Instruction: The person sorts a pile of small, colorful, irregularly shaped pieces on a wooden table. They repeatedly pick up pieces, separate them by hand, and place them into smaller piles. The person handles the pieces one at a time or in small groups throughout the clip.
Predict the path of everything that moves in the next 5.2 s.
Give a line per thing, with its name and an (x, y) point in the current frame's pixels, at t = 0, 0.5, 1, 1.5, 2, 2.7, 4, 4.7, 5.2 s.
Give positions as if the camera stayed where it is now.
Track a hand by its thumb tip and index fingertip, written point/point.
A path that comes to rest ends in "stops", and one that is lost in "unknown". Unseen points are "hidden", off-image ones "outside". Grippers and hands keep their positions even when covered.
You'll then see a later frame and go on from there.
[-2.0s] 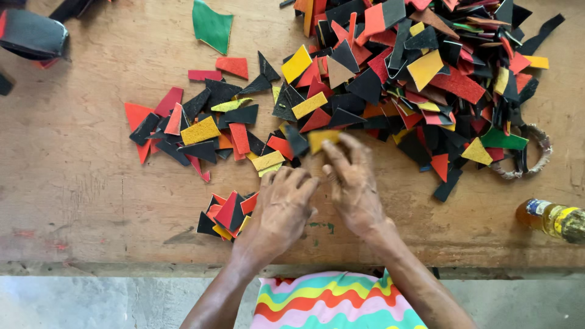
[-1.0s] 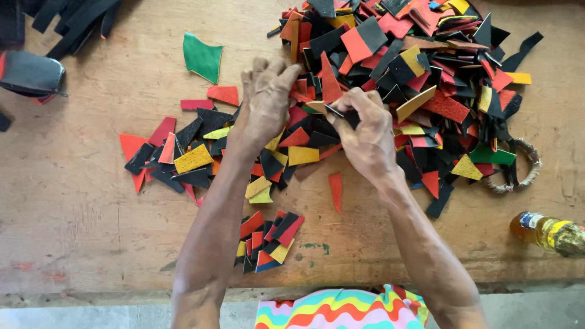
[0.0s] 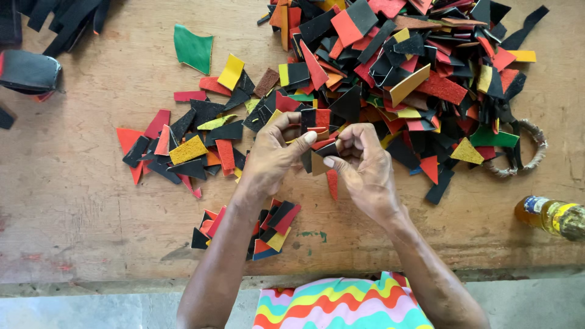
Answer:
tan and black piece: (323, 157) (329, 158) (328, 166) (295, 214) stops
black piece with yellow band: (293, 74) (293, 74) (293, 74) (293, 74) (293, 74) (293, 74) (293, 74) (284, 76) (271, 125)
textured yellow rectangular piece: (188, 150) (188, 150) (188, 150) (188, 150) (188, 150) (188, 150) (162, 131) (167, 129) (167, 129)
left hand: (315, 136)/(313, 119) (301, 128)/(298, 114) (300, 158)/(316, 147) (282, 123)/(272, 90) (282, 124)/(275, 100) (261, 130)/(253, 116) (232, 157)/(226, 117) (285, 90)/(284, 57) (276, 140)/(266, 115)
right hand: (326, 158)/(338, 140) (336, 156)/(340, 141) (336, 149)/(335, 143) (312, 198)/(315, 179) (327, 134)/(328, 121) (335, 150)/(336, 142) (301, 168)/(284, 144) (301, 107)/(293, 73) (347, 158)/(337, 149)

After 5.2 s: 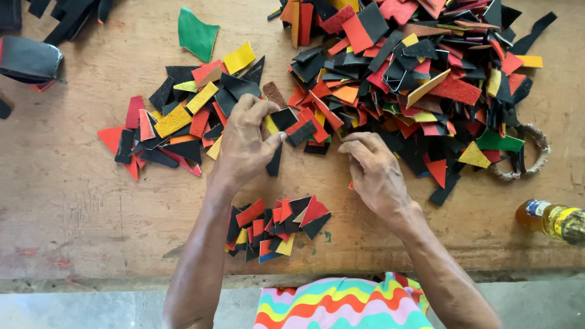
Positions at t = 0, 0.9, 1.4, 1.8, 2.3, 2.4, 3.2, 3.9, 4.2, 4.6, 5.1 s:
black piece with yellow band: (280, 121) hidden hidden (307, 170) (325, 209) stops
long black strip: hidden hidden hidden hidden hidden hidden hidden (317, 178) (317, 178) (322, 172) (278, 133)
left hand: (282, 136)/(274, 111) (271, 122)/(276, 101) (264, 113)/(269, 98) (294, 174)/(308, 161) (314, 203)/(324, 192) (304, 176)/(308, 149) (283, 120)/(284, 95) (269, 152)/(274, 117) (291, 164)/(290, 115) (323, 180)/(309, 164) (251, 136)/(260, 124)
right hand: (353, 157)/(344, 147) (340, 135)/(344, 119) (337, 139)/(341, 128) (322, 155)/(333, 123) (327, 147)/(325, 131) (347, 137)/(352, 115) (317, 32)/outside (348, 136)/(327, 96) (338, 179)/(329, 139) (363, 155)/(355, 135) (361, 158)/(363, 145)

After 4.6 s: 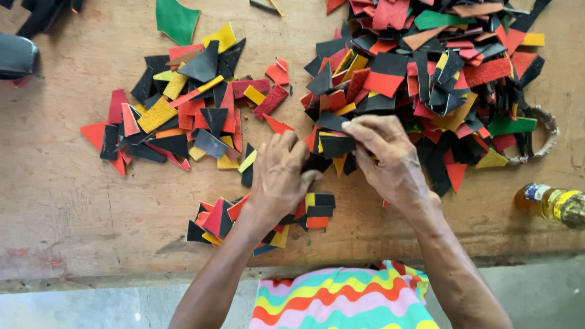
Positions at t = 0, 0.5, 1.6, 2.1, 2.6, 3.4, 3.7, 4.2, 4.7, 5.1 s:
orange rectangular piece: hidden (364, 151) (368, 138) stops
long black strip: (315, 164) (269, 127) (201, 120) stops
small red and black piece: hidden hidden (273, 104) (305, 124) (327, 191) (311, 217) stops
left hand: (318, 172)/(302, 156) (241, 129)/(249, 116) (235, 102)/(228, 93) (265, 128)/(269, 115) (315, 191)/(319, 181) (305, 178)/(308, 142) (264, 155)/(263, 125) (288, 104)/(297, 96) (293, 140)/(294, 125) (309, 141)/(308, 118)
right hand: (358, 145)/(348, 125) (356, 149)/(357, 135) (289, 114)/(286, 101) (324, 123)/(321, 118) (337, 190)/(332, 166) (327, 151)/(312, 127) (299, 146)/(292, 114) (313, 152)/(302, 119) (358, 164)/(359, 148) (338, 168)/(338, 154)

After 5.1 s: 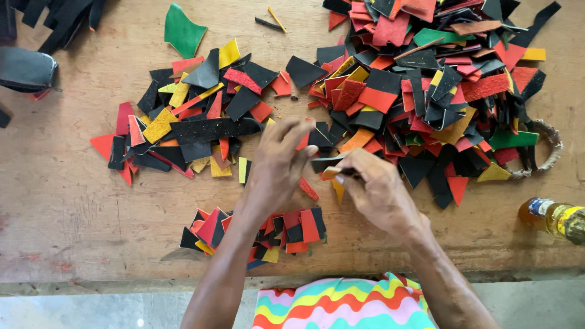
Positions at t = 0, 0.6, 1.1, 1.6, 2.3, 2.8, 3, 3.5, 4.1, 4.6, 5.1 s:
left hand: (311, 151)/(311, 129) (303, 138)/(313, 120) (305, 171)/(313, 165) (313, 196)/(336, 170) (323, 171)/(336, 121) (297, 204)/(301, 180) (294, 187)/(293, 174) (278, 133)/(272, 130) (287, 131)/(289, 128) (325, 219)/(322, 198) (321, 243)/(313, 205)
right hand: (340, 178)/(340, 165) (360, 169)/(359, 153) (342, 155)/(338, 147) (339, 254)/(327, 246) (343, 123)/(342, 78) (355, 120)/(353, 87) (322, 127)/(322, 88) (338, 98)/(338, 81) (314, 144)/(313, 134) (361, 165)/(353, 153) (331, 239)/(323, 208)

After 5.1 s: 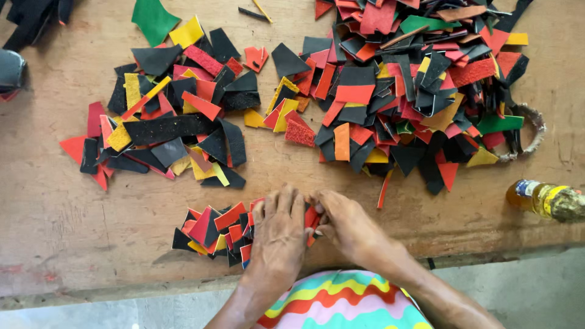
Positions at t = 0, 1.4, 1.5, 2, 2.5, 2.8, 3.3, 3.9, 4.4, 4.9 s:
large red and black rectangular piece: (356, 85) (356, 85) (356, 85) (356, 85) (356, 85) (356, 85) (356, 85) (356, 85) (379, 84) (421, 95)
maroon and black piece: hidden (332, 61) (354, 42) (371, 57) (312, 72) (304, 92) (313, 104) (325, 214) stops
left hand: (313, 234)/(304, 196) (311, 70)/(310, 64) (320, 74)/(320, 58) (303, 54)/(303, 43) (280, 65)/(283, 57) (276, 75)/(278, 69) (285, 89)/(288, 76) (260, 127)/(264, 97) (273, 99)/(284, 76) (340, 117)/(347, 97)
right hand: (323, 230)/(315, 199) (341, 51)/(343, 49) (369, 32)/(369, 30) (381, 51)/(384, 43) (328, 77)/(336, 69) (316, 112)/(316, 109) (322, 98)/(326, 93) (333, 213)/(328, 192) (365, 91)/(362, 71) (412, 86)/(420, 73)

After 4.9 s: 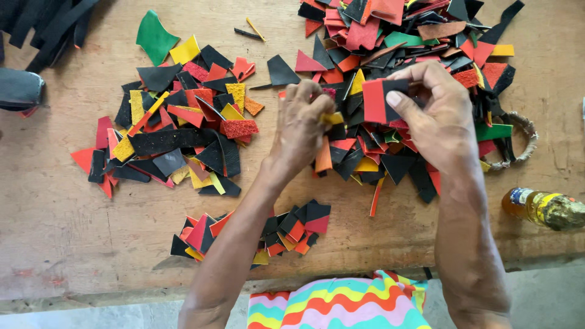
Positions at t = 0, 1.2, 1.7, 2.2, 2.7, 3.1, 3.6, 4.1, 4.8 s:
large red and black rectangular piece: (385, 101) (398, 103) (382, 115) (393, 109) (392, 106) (329, 220) (319, 238) stops
orange rectangular piece: (324, 155) (324, 155) (324, 155) (324, 155) (324, 155) (324, 155) (313, 164) (279, 140) (275, 135)
left hand: (328, 126)/(332, 106) (324, 129)/(326, 111) (321, 115)/(319, 106) (320, 111)/(319, 93) (329, 105)/(320, 86) (257, 101)/(262, 84) (320, 170)/(324, 149) (285, 144)/(278, 130) (333, 169)/(332, 145)
right hand: (388, 93)/(394, 81) (405, 97)/(416, 90) (395, 110)/(385, 96) (394, 99)/(399, 78) (381, 93)/(385, 76) (331, 223)/(320, 187) (341, 193)/(351, 162) (311, 165)/(319, 127) (330, 216)/(324, 201)

